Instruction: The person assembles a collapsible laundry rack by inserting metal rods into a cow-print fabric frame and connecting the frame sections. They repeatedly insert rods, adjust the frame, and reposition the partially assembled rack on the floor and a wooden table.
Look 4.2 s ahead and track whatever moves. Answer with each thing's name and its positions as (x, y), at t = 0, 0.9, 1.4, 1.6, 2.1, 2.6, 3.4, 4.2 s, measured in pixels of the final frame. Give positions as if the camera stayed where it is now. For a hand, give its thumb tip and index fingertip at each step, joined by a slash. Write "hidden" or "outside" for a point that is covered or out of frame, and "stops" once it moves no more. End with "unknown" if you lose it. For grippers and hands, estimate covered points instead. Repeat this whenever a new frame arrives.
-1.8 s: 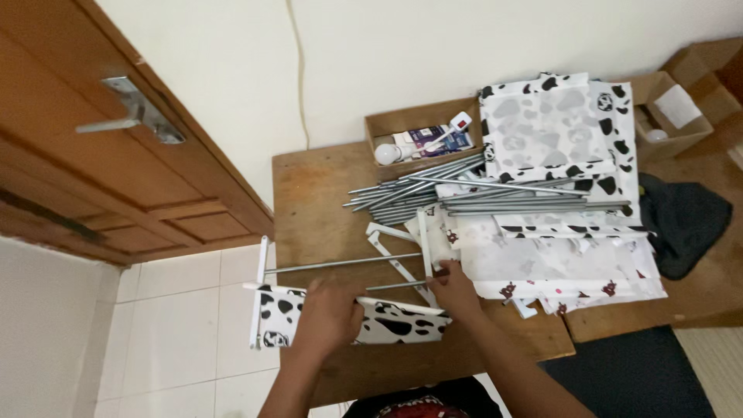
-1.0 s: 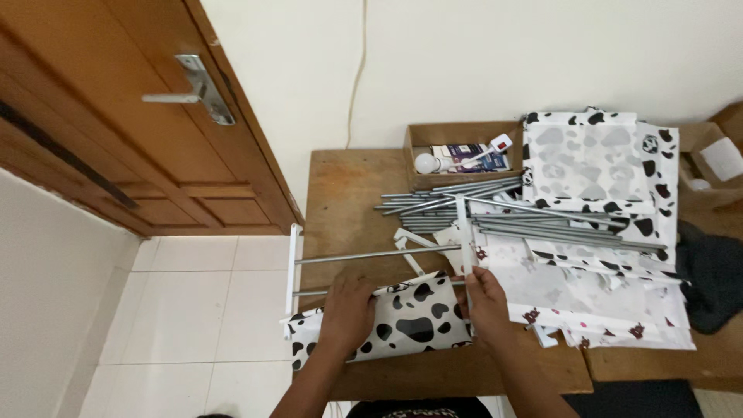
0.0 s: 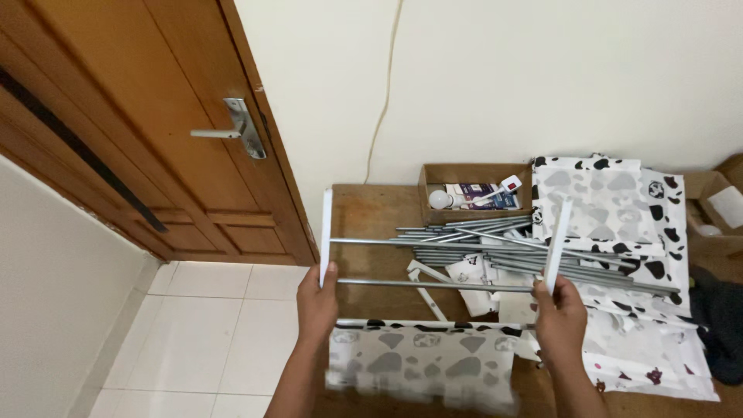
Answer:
white plastic side bracket: (324, 255) (353, 262) (363, 255) (363, 251) (369, 251) (395, 232) (443, 222) (455, 230)
white plastic side bracket: (551, 267) (568, 310) (583, 310) (610, 312) (597, 297) (635, 267) (681, 233) hidden
metal rod: (441, 246) (468, 270) (464, 274) (474, 273) (479, 258) (520, 217) (555, 202) (541, 218)
metal rod: (435, 284) (429, 309) (451, 310) (454, 309) (456, 297) (489, 268) (541, 256) (548, 269)
metal rod: (430, 325) (437, 346) (439, 344) (450, 346) (457, 334) (496, 307) (548, 288) (558, 303)
cow-print fabric shelf: (420, 363) (425, 354) (425, 371) (434, 372) (441, 367) (491, 347) (540, 328) (551, 339)
left hand: (332, 262)/(335, 267) (356, 278)/(354, 289) (367, 270)/(366, 285) (367, 270)/(364, 290) (375, 262)/(374, 274) (404, 249)/(401, 264) (456, 243)/(447, 250) (469, 245)/(460, 256)
right hand: (541, 284)/(541, 274) (404, 261)/(414, 265) (406, 256)/(428, 276) (411, 254)/(421, 276) (413, 250)/(424, 262) (442, 227)/(468, 223) (490, 210)/(498, 214) (489, 223)/(485, 245)

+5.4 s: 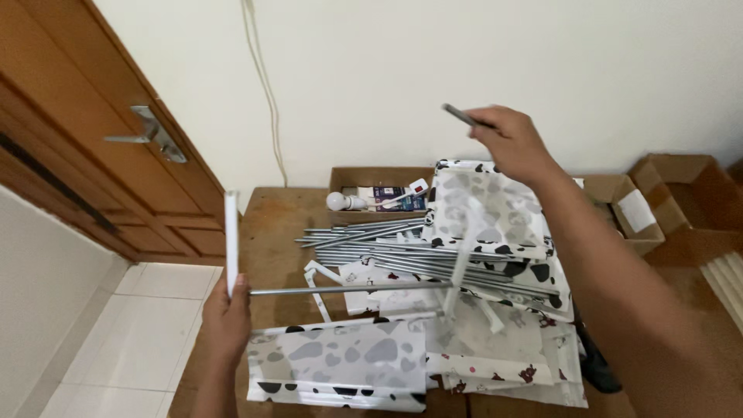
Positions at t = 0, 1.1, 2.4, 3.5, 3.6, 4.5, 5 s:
white plastic side bracket: (232, 265) (238, 258) (211, 226) (215, 250) (214, 244) (240, 259) (259, 266)
white plastic side bracket: (460, 269) (491, 246) (416, 263) (410, 268) (426, 277) (447, 265) (453, 287)
metal rod: (511, 139) (493, 251) stops
metal rod: (351, 288) (359, 280) (297, 258) (280, 284) (276, 276) (301, 299) (315, 313)
metal rod: (344, 324) (362, 320) (284, 294) (285, 292) (284, 290) (294, 328) (318, 344)
cow-print fabric shelf: (339, 363) (360, 356) (270, 314) (264, 304) (262, 302) (283, 348) (309, 364)
left hand: (241, 279)/(250, 285) (246, 263)/(253, 280) (364, 330)/(359, 322) (373, 329)/(367, 321) (376, 334)/(364, 320) (300, 325)/(285, 315) (245, 303)/(235, 292)
right hand: (477, 136)/(466, 126) (481, 267)/(465, 273) (419, 282)/(401, 274) (410, 286)/(401, 281) (426, 289)/(415, 282) (461, 295)/(456, 270) (400, 326)/(396, 307)

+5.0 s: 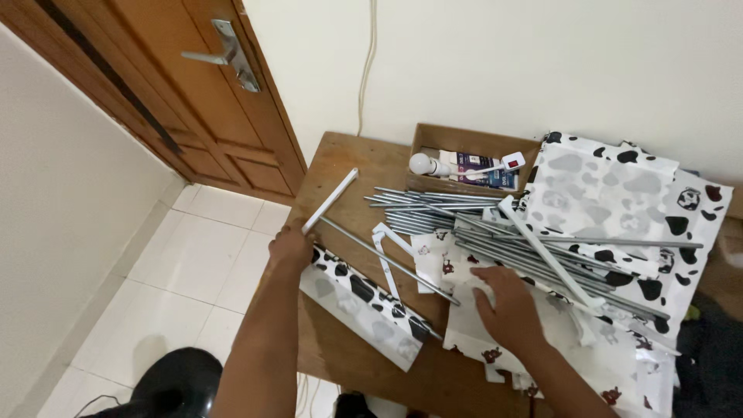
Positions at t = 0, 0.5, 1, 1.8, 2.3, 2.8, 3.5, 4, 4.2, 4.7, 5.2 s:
white plastic side bracket: (327, 203) (293, 177) (316, 158) (437, 170) (430, 172) (439, 183) (361, 187) (395, 190) (381, 180) (240, 175) (436, 182)
metal rod: (389, 260) (370, 235) (427, 236) (518, 254) (515, 263) (520, 274) (563, 256) (559, 267) (559, 267) hidden hidden
metal rod: (374, 289) (370, 279) (403, 277) (484, 321) (500, 325) (514, 336) (462, 293) (503, 304) (507, 295) (582, 218) (476, 231)
cow-print fabric shelf: (362, 305) (363, 284) (390, 306) (471, 335) (491, 349) (503, 348) (449, 322) (501, 341) (509, 343) (627, 294) (564, 312)
left hand: (311, 236)/(301, 224) (275, 212)/(274, 217) (298, 187)/(299, 214) (412, 196)/(405, 216) (406, 210)/(399, 232) (416, 217)/(412, 242) (348, 215)/(349, 246) (380, 227)/(387, 254) (368, 216)/(376, 245) (236, 213)/(257, 238) (429, 211)/(431, 231)
right hand: (477, 291)/(475, 271) (433, 277)/(428, 267) (474, 250)/(473, 277) (519, 264)/(532, 272) (489, 250)/(503, 272) (479, 252)/(484, 268) (523, 245)/(528, 251) (460, 281)/(447, 284) (457, 286)/(460, 289) (608, 234)/(622, 256) (537, 263)/(556, 278)

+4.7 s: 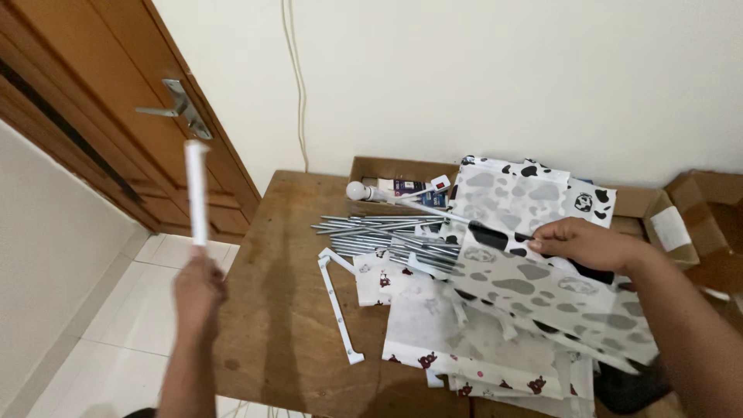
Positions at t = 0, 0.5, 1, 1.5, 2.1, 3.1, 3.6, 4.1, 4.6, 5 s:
white plastic side bracket: (199, 215) (377, 209) (189, 230) (232, 262) (363, 237) (445, 316) (453, 331) (455, 315) (411, 272) (311, 264)
metal rod: (505, 232) (415, 250) (249, 239) (285, 269) (411, 271) (485, 301) (446, 314) (428, 356) (439, 299) (474, 213)
cow-print fabric shelf: (548, 296) (495, 317) (562, 259) (498, 201) (491, 225) stops
left hand: (195, 250)/(216, 273) (372, 236)/(376, 254) (206, 243)/(215, 252) (241, 273)/(252, 282) (367, 254)/(373, 266) (419, 337)/(427, 324) (416, 346)/(414, 339) (418, 343)/(415, 337) (389, 311)/(387, 306) (300, 303)/(299, 298)
right hand: (526, 245)/(542, 263) (470, 275)/(488, 287) (594, 210)/(591, 219) (504, 235)/(502, 218) (463, 285)/(456, 275) (467, 316)/(457, 297) (487, 350)/(499, 316) (434, 380)/(445, 366) (444, 335)/(451, 330) (475, 222)/(473, 214)

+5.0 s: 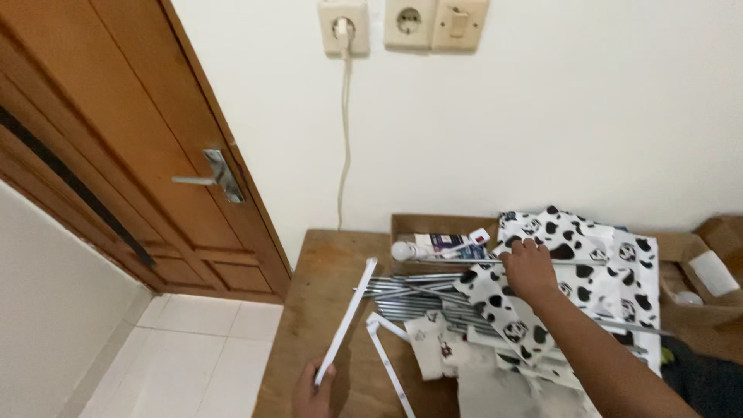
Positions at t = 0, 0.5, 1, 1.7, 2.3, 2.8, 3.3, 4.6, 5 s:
white plastic side bracket: (345, 323) (384, 308) (437, 293) (416, 295) (416, 295) hidden hidden hidden hidden
metal rod: (511, 261) (463, 240) (463, 240) (463, 240) (463, 240) hidden hidden hidden hidden
left hand: (331, 366)/(330, 360) (352, 344)/(352, 335) (392, 336)/(381, 303) (408, 412)/(422, 393) outside/(347, 381) outside outside unknown
right hand: (511, 269)/(507, 262) (446, 280)/(443, 253) (498, 305)/(490, 292) (481, 387)/(480, 373) outside/(458, 400) outside outside unknown

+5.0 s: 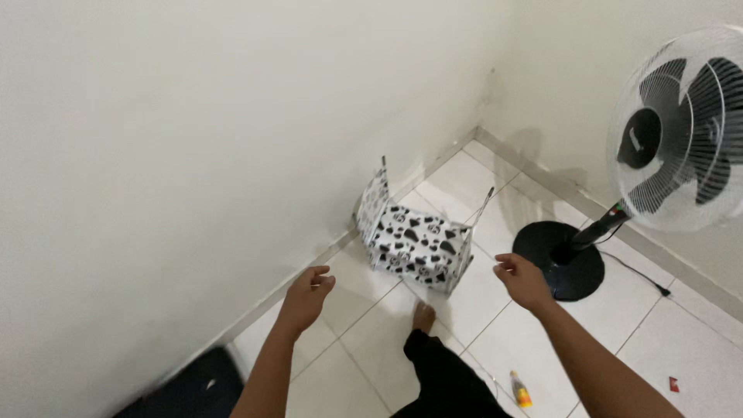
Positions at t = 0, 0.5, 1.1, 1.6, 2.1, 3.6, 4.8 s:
cow-print fabric side panel: (475, 223) (482, 262) (501, 256) (482, 204) (430, 210) outside hidden
cow-print fabric side panel: (373, 203) (373, 203) (380, 219) (384, 187) (417, 137) outside hidden
left hand: (331, 280)/(327, 270) (371, 243)/(360, 239) (389, 246)/(374, 237) (388, 214)/(388, 207) (411, 196)/(424, 179) outside unknown
right hand: (496, 269)/(498, 260) (466, 262)/(480, 263) (506, 244)/(510, 251) (485, 216)/(490, 213) (427, 192)/(442, 188) outside unknown

